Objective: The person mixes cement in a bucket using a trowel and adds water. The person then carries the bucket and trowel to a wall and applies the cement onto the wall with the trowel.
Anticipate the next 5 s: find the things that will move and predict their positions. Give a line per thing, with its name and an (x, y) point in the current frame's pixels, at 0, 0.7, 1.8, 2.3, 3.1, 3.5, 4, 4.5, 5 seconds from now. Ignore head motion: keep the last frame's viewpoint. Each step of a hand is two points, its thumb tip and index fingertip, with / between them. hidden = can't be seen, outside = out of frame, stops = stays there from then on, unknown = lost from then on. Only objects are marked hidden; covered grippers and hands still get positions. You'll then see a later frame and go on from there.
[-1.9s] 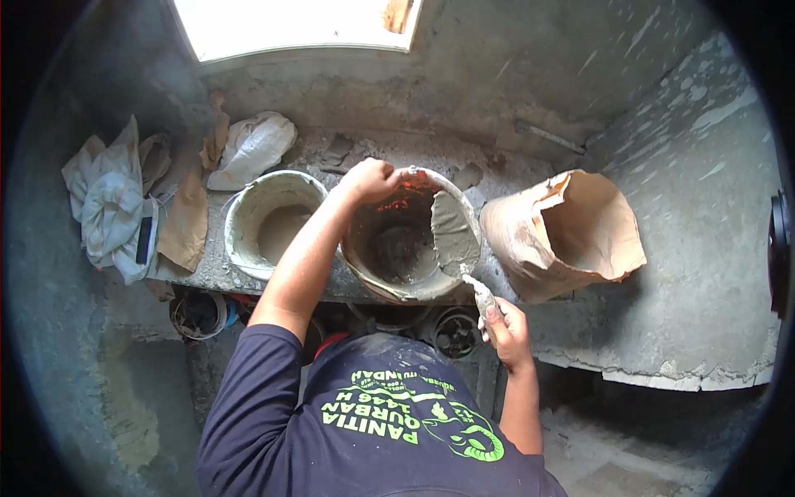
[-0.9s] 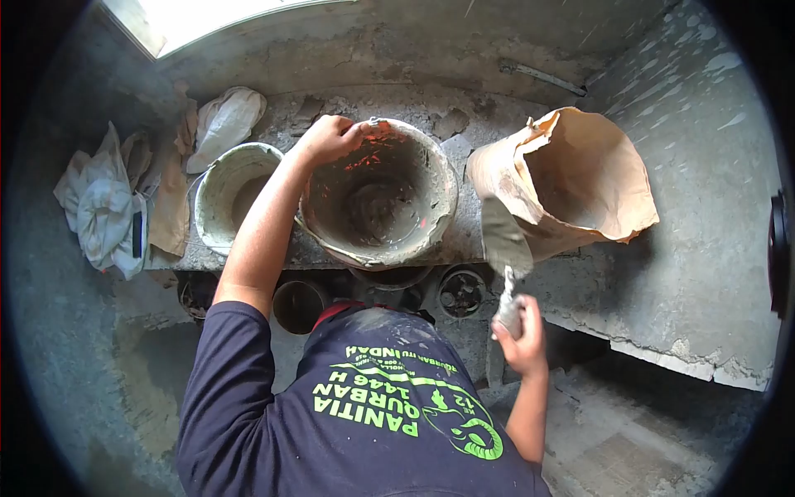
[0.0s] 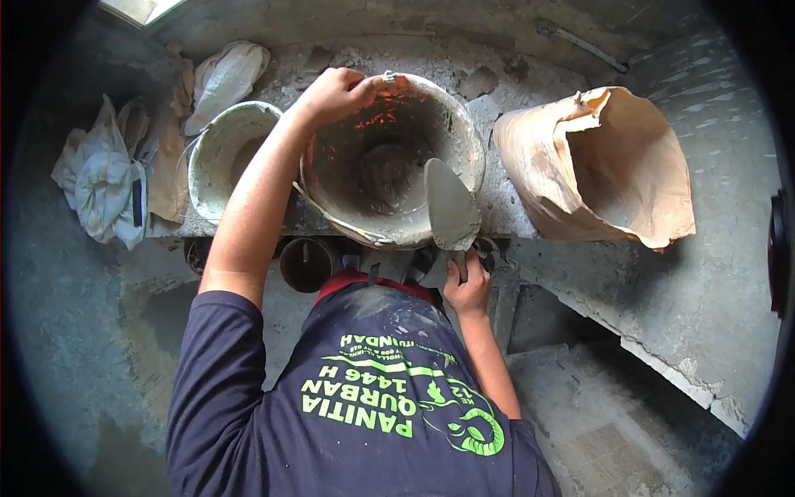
cement trowel: (455, 221) (524, 222) (445, 209) (378, 181) (340, 160) (402, 185) (444, 144) (411, 220) (401, 170)
left hand: (379, 83)/(364, 98) (380, 82)/(366, 96) (374, 83)/(366, 93) (375, 80)/(367, 92) (375, 79)/(367, 92) (374, 80)/(368, 93) (378, 76)/(368, 92) (381, 79)/(369, 95) (366, 67)/(369, 91)
right hand: (450, 261)/(464, 243) (530, 305)/(542, 284) (497, 211)/(512, 213) (414, 172)/(436, 169) (370, 149)/(397, 156) (436, 184)/(464, 184) (500, 140)/(514, 126) (475, 255)/(489, 229) (433, 196)/(451, 171)

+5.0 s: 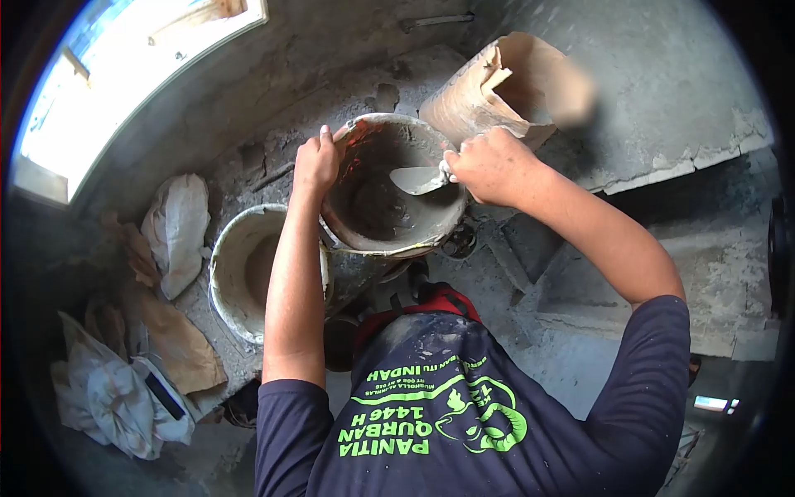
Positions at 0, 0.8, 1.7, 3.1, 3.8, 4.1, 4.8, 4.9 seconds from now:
orange cement-coated mixing bucket: (393, 185) (389, 182) (448, 301) (505, 494) outside outside outside outside
cement trowel: (424, 179) (465, 141) (494, 205) outside outside outside outside outside
left hand: (329, 127)/(333, 148) (332, 140)/(319, 161) (438, 345)/(428, 343) (526, 493)/(524, 492) outside outside outside outside
right hand: (459, 179)/(456, 157) (534, 153)/(527, 150) (541, 205)/(520, 222) outside outside outside outside outside

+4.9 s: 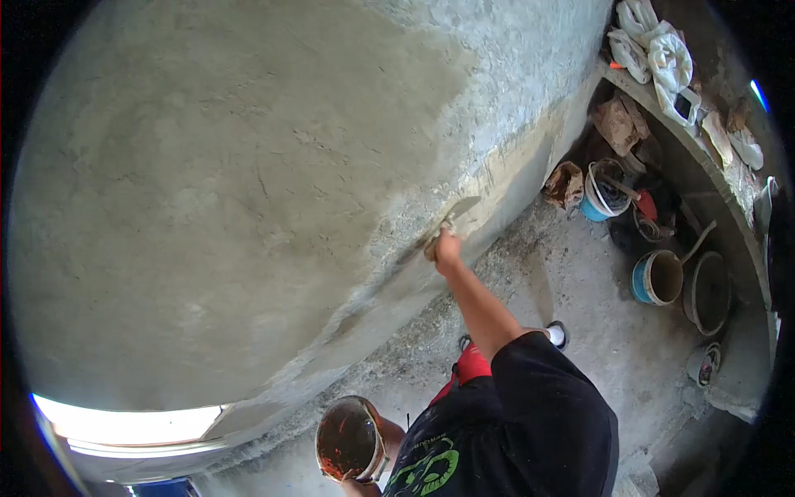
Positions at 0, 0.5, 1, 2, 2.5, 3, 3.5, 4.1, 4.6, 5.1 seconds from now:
orange cement-coated mixing bucket: (354, 440) (386, 427) (460, 410) (450, 431) (432, 456) (432, 450) (469, 401) (517, 372) (512, 396) (512, 425)
cement trowel: (452, 217) (482, 323) (658, 321) (626, 397) (592, 372) (614, 381) (634, 372) (658, 359) (642, 351) (652, 368)
left hand: (346, 470)/(346, 468) (379, 461)/(378, 461) (442, 446)/(438, 441) (432, 458)/(427, 453) (434, 477)/(430, 476) (425, 477)/(419, 475) (455, 437)/(448, 430) (500, 410)/(482, 401) (498, 429)/(485, 424) (501, 457)/(486, 449)
right hand: (443, 233)/(436, 242) (484, 336)/(487, 342) (657, 341)/(659, 339) (623, 414)/(625, 412) (598, 391)/(601, 383) (616, 402)/(618, 396) (636, 388)/(635, 393) (658, 372)/(657, 380) (648, 366)/(647, 372) (656, 383)/(654, 388)

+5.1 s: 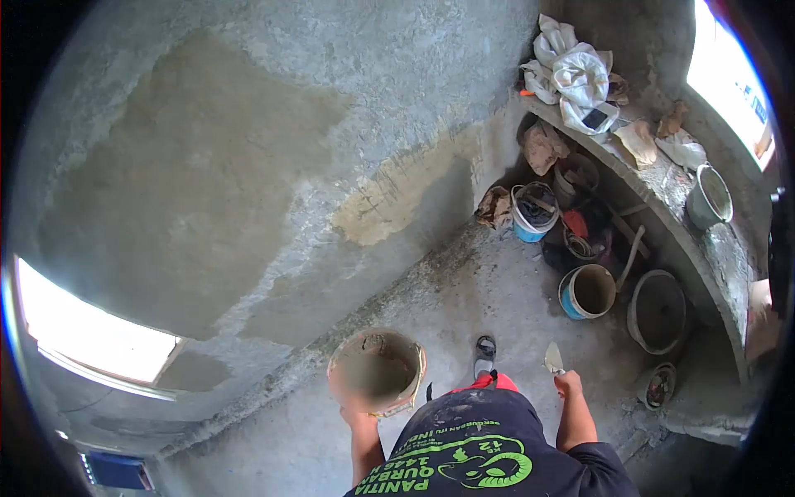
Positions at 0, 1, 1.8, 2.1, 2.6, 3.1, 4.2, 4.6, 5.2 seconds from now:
orange cement-coated mixing bucket: (376, 372) (414, 438) (497, 385) (471, 363) (425, 327) (416, 292) (435, 231) (421, 243) (395, 266)
cement trowel: (555, 363) (590, 368) (614, 377) (600, 367) (577, 333) (577, 305) (572, 255) (550, 224) (527, 243)
left hand: (362, 397)/(353, 389) (408, 460)/(399, 455) (477, 419)/(465, 412) (453, 391)/(445, 385) (408, 350)/(402, 342) (400, 312)/(389, 307) (421, 251)/(407, 248) (411, 263)/(397, 264) (381, 287)/(372, 287)
right hand: (560, 380)/(560, 385) (596, 383)/(601, 391) (615, 384)/(618, 394) (604, 376)/(607, 387) (581, 351)/(583, 364) (579, 315)/(581, 329) (580, 262)/(584, 271) (557, 230)/(565, 237) (537, 243)/(545, 250)

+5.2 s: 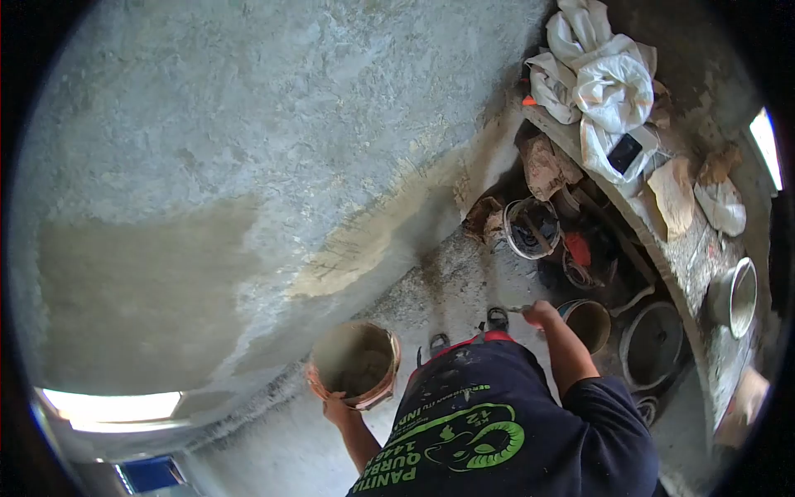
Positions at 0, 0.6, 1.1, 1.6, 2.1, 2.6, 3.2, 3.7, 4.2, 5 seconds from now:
orange cement-coated mixing bucket: (354, 364) (344, 350) (342, 351) (335, 376) (339, 397) (362, 429) (353, 442) (325, 441) (329, 445) (371, 445)
cement trowel: (512, 309) (513, 331) (518, 340) (502, 383) (500, 389) (521, 471) (523, 453) (495, 424) (485, 424) hidden
left hand: (339, 394)/(332, 390) (329, 374)/(327, 371) (331, 375)/(328, 372) (325, 395)/(321, 389) (331, 420)/(324, 413) (338, 446)/(331, 433) (331, 458)/(323, 445) (311, 456)/(304, 448) (313, 459)/(311, 456) (352, 458)/(344, 453)
right hand: (522, 314)/(532, 317) (522, 347)/(528, 349) (520, 360)/(529, 357) (502, 403)/(509, 400) (503, 408)/(509, 406) (520, 478)/(522, 479) (517, 467)/(523, 465) (492, 438)/(494, 440) (486, 440)/(491, 445) (469, 453)/(471, 455)

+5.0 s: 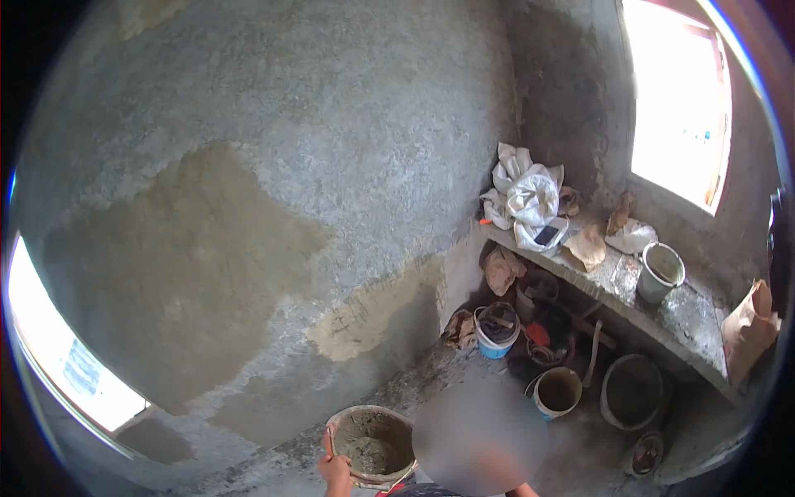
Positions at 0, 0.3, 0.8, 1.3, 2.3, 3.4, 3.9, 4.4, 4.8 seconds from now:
orange cement-coated mixing bucket: (370, 445) (388, 436) (361, 411) (324, 385) (360, 345) (355, 355) (368, 356) (360, 368) (370, 390)
cement trowel: hidden hidden (433, 416) (350, 385) (359, 361) (380, 378) (393, 372) (379, 376) (385, 372)
left hand: (347, 461)/(339, 455) (360, 447)/(357, 445) (336, 425)/(335, 423) (303, 393)/(299, 393) (329, 351)/(328, 351) (329, 356)/(326, 357) (338, 364)/(337, 363) (335, 374)/(334, 375) (352, 396)/(353, 393)
right hand: (469, 450)/(473, 458) (486, 443)/(486, 449) (446, 436)/(455, 431) (374, 392)/(380, 388) (384, 357)/(393, 367) (396, 388)/(394, 401) (411, 380)/(412, 394) (384, 385)/(381, 394) (387, 381)/(384, 385)

